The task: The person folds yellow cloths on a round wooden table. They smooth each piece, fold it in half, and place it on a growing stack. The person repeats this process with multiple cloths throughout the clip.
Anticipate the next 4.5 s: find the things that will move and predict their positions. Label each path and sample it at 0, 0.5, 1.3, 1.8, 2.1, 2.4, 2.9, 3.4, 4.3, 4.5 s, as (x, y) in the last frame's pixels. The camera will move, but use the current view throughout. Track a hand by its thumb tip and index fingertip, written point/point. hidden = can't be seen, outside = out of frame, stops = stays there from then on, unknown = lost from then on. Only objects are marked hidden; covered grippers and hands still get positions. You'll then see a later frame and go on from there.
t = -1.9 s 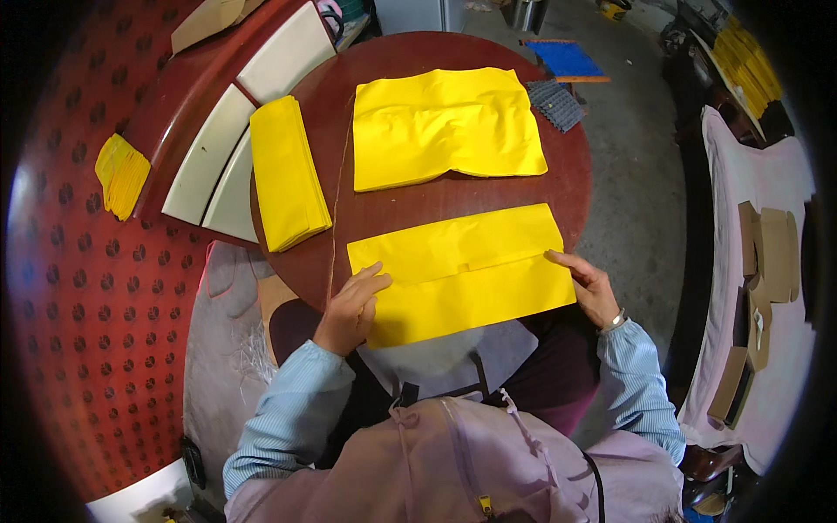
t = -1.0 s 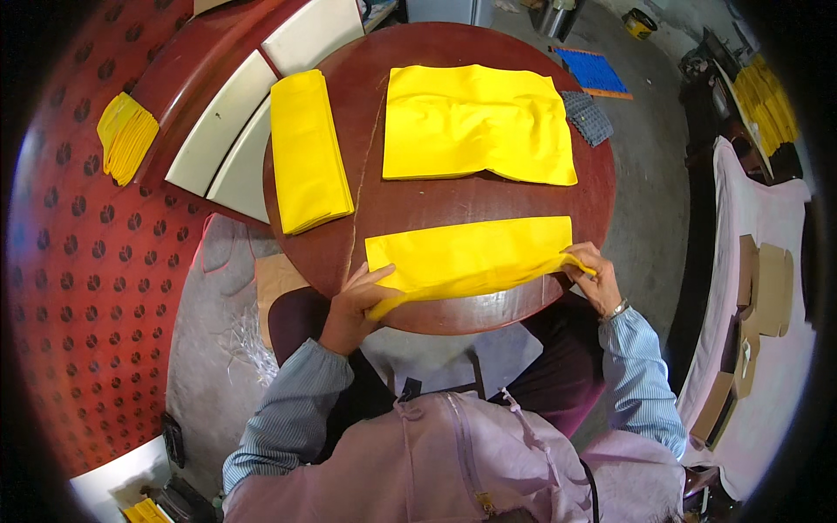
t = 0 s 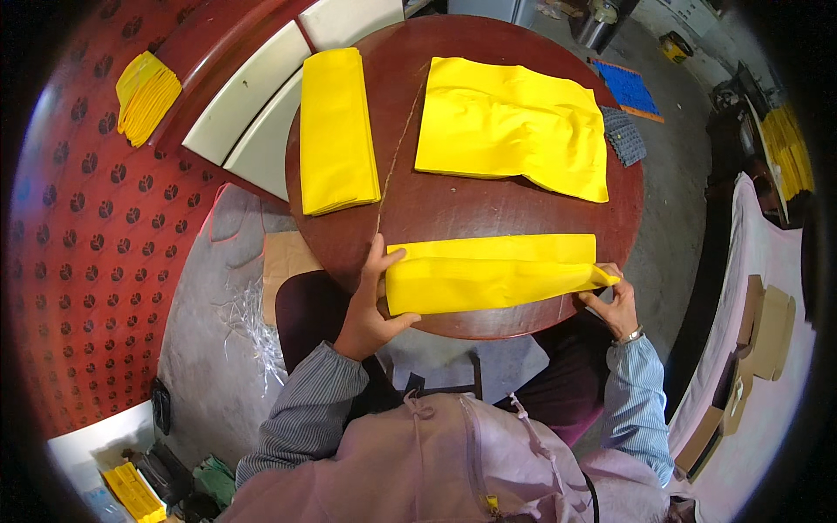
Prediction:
left hand: (419, 319)/(391, 244) (411, 303)/(413, 289) (413, 282)/(388, 256) (404, 278)/(379, 258) (402, 279)/(372, 255) (398, 279)/(371, 258) (402, 288)/(385, 281) (401, 271)/(386, 264) (394, 267)/(384, 258) (394, 263)/(386, 258)
right hand: (583, 295)/(587, 278) (577, 297)/(582, 285) (592, 281)/(591, 275) (581, 277)/(587, 266) (581, 275)/(595, 260) stops

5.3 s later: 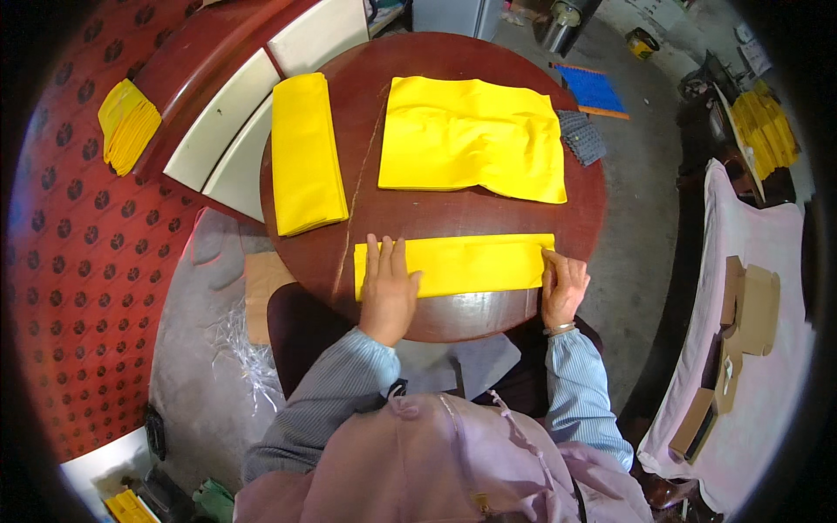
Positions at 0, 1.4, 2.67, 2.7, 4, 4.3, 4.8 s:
yellow cloth: (456, 265) (459, 251) (459, 247) (458, 248) (459, 249) (460, 256) (460, 258)
left hand: (416, 278)/(402, 241) (387, 268)/(363, 229) (407, 283)/(405, 271) (407, 285)/(405, 273) (401, 276)/(410, 265) (408, 279)/(408, 269) (408, 280)/(403, 276)
right hand: (548, 265)/(548, 254) (479, 262)/(486, 227) (442, 282)/(444, 268) (444, 283)/(446, 270) (436, 279)/(431, 262) (456, 284)/(457, 272) (507, 285)/(512, 280)

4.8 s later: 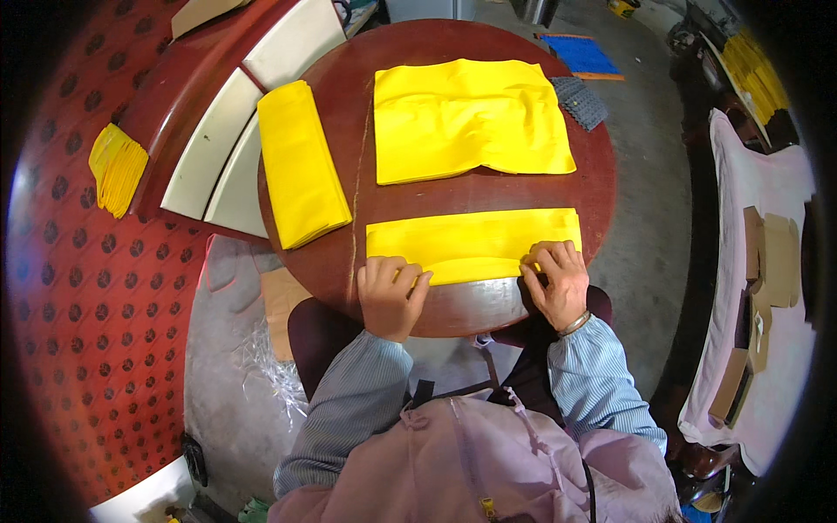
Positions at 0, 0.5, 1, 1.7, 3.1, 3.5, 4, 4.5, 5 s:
left hand: (423, 276)/(417, 274) (405, 275)/(401, 264) (399, 282)/(409, 269) (414, 288)/(424, 281) (453, 295)/(463, 276) (393, 307)/(395, 295) (446, 276)/(454, 249) (471, 280)/(475, 240) (475, 285)/(477, 244)
right hand: (526, 268)/(531, 261) (565, 262)/(569, 255) (566, 258)/(569, 252) (490, 280)/(486, 266) (494, 280)/(490, 267) (499, 277)/(498, 266) (495, 282)/(494, 269) (551, 276)/(557, 269) (566, 262)/(575, 268)

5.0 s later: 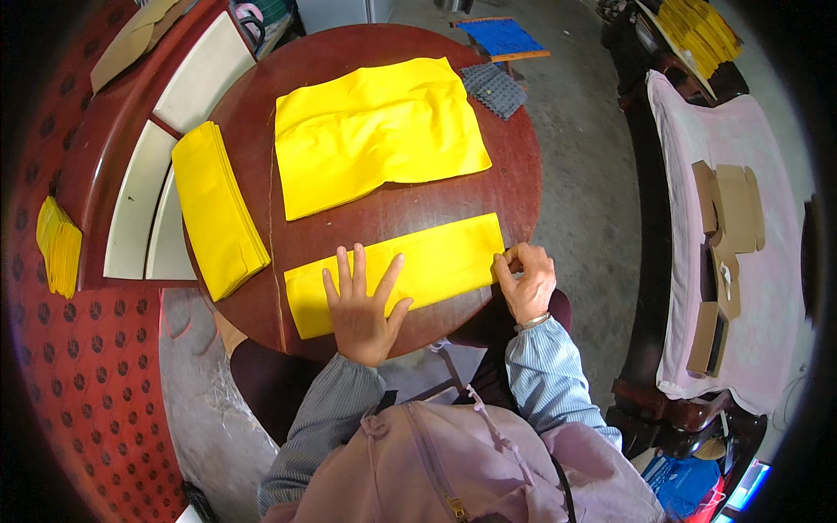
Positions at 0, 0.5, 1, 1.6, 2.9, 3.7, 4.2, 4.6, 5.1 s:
yellow cloth: (403, 272) (399, 272) (405, 272) (395, 272) (339, 301) (219, 204) stops
left hand: (406, 300)/(400, 259) (404, 301)/(402, 262) (408, 302)/(386, 253) (384, 303)/(319, 256) (326, 316)/(315, 283) (209, 190)/(205, 185) (216, 189)/(189, 171) (208, 211)/(187, 188) (272, 361)/(267, 356)
right hand: (498, 259)/(508, 264) (405, 289)/(396, 249) (437, 268)/(458, 220) (451, 260)/(472, 216) (455, 354)/(436, 331) (262, 256)/(264, 241) (268, 250)/(271, 238) (311, 278)/(310, 273) (364, 354)/(365, 356)

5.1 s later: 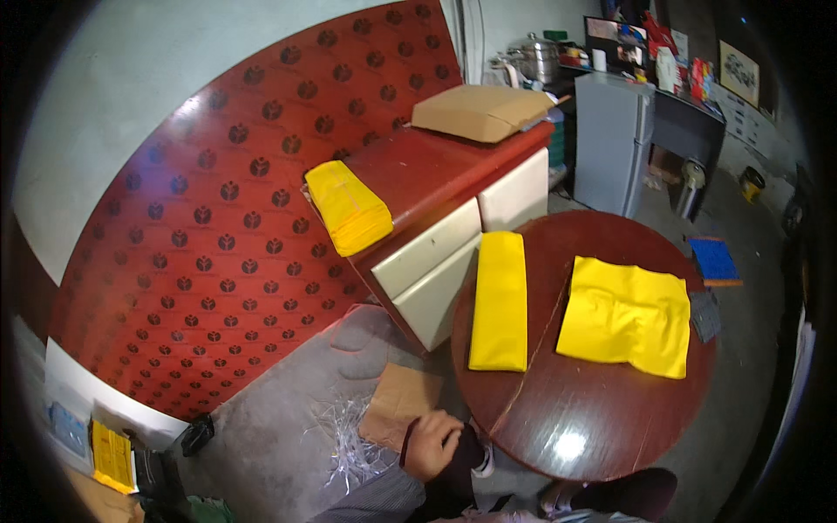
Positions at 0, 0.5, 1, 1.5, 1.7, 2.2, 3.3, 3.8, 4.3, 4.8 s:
pile of unfolded yellow cloths: (626, 315) (626, 315) (626, 315) (626, 315) (626, 315) (626, 315) (616, 322) (616, 340) stops
left hand: (459, 433)/(458, 426) (487, 474)/(481, 468) (489, 457)/(481, 454) (521, 467)/(515, 471) (546, 485)/(543, 486) outside/(689, 506) (617, 376)/(629, 369) (602, 397)/(614, 394) (598, 409)/(609, 410) (604, 418)/(609, 412)
right hand: (518, 471)/(515, 473) (517, 451)/(517, 456) (510, 499)/(511, 503) (684, 378)/(682, 379) (693, 342)/(704, 325) (690, 339)/(700, 328) (638, 402)/(648, 382) (621, 455)/(628, 442) (614, 432)/(616, 423) (615, 428)/(620, 424)

